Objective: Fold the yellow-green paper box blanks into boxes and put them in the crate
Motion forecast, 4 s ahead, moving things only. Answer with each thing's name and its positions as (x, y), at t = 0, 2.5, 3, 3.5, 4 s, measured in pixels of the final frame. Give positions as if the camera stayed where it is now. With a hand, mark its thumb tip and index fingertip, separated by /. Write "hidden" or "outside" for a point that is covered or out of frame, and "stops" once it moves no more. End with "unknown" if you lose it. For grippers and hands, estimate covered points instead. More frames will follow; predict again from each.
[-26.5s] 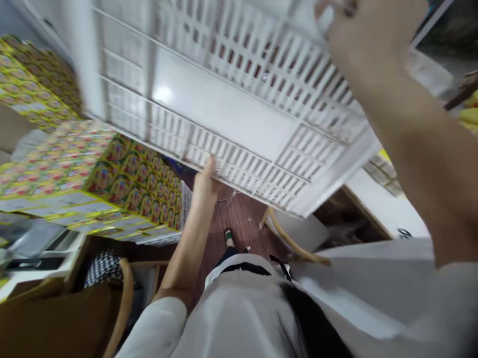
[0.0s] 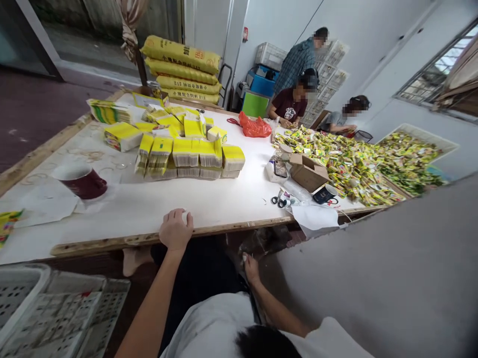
clear jar with tan lid: hidden (209, 166) (184, 204) (179, 206) (181, 199)
left hand: (187, 214)/(185, 211) (172, 216)/(153, 208) (191, 220)/(167, 199) (180, 213)/(171, 200) (193, 218)/(166, 192)
right hand: (238, 251)/(240, 257) (214, 178)/(209, 147) (187, 214)/(175, 188) (176, 217)/(167, 194) (185, 214)/(178, 189)

